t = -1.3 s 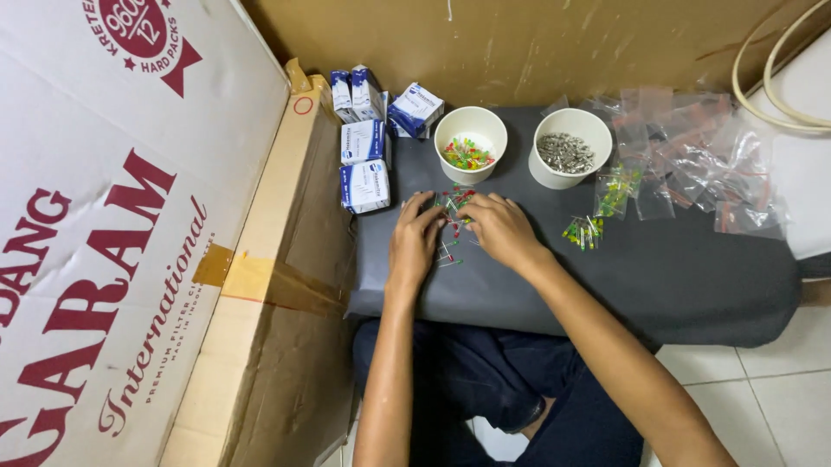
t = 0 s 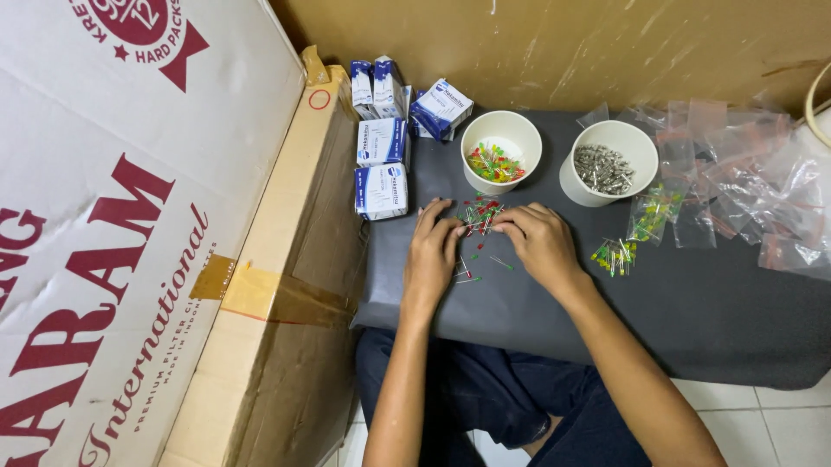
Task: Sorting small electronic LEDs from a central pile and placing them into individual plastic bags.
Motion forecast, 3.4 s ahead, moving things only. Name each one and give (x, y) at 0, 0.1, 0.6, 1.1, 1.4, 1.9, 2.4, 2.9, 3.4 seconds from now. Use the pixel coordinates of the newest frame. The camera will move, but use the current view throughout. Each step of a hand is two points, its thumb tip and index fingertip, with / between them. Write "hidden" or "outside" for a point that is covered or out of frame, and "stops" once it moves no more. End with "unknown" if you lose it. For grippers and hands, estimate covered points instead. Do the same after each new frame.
yellow LED with silver leads: (486, 228) (486, 226) (497, 221) (492, 224) (485, 221) (485, 222) (538, 230) (659, 242) (634, 252)
left hand: (464, 228)/(462, 225) (464, 228)/(463, 226) (462, 231)/(461, 228) (464, 233)/(463, 230) (468, 236)/(465, 235) (459, 233)/(459, 234) (478, 244)/(475, 241) (607, 258)/(602, 252) (626, 263)/(612, 249)
right hand: (498, 224)/(496, 223) (500, 222)/(497, 221) (498, 220)/(498, 213) (503, 222)/(498, 218) (492, 221)/(489, 216) (491, 221)/(488, 217) (544, 227)/(543, 223) (666, 243)/(669, 239) (636, 253)/(641, 246)

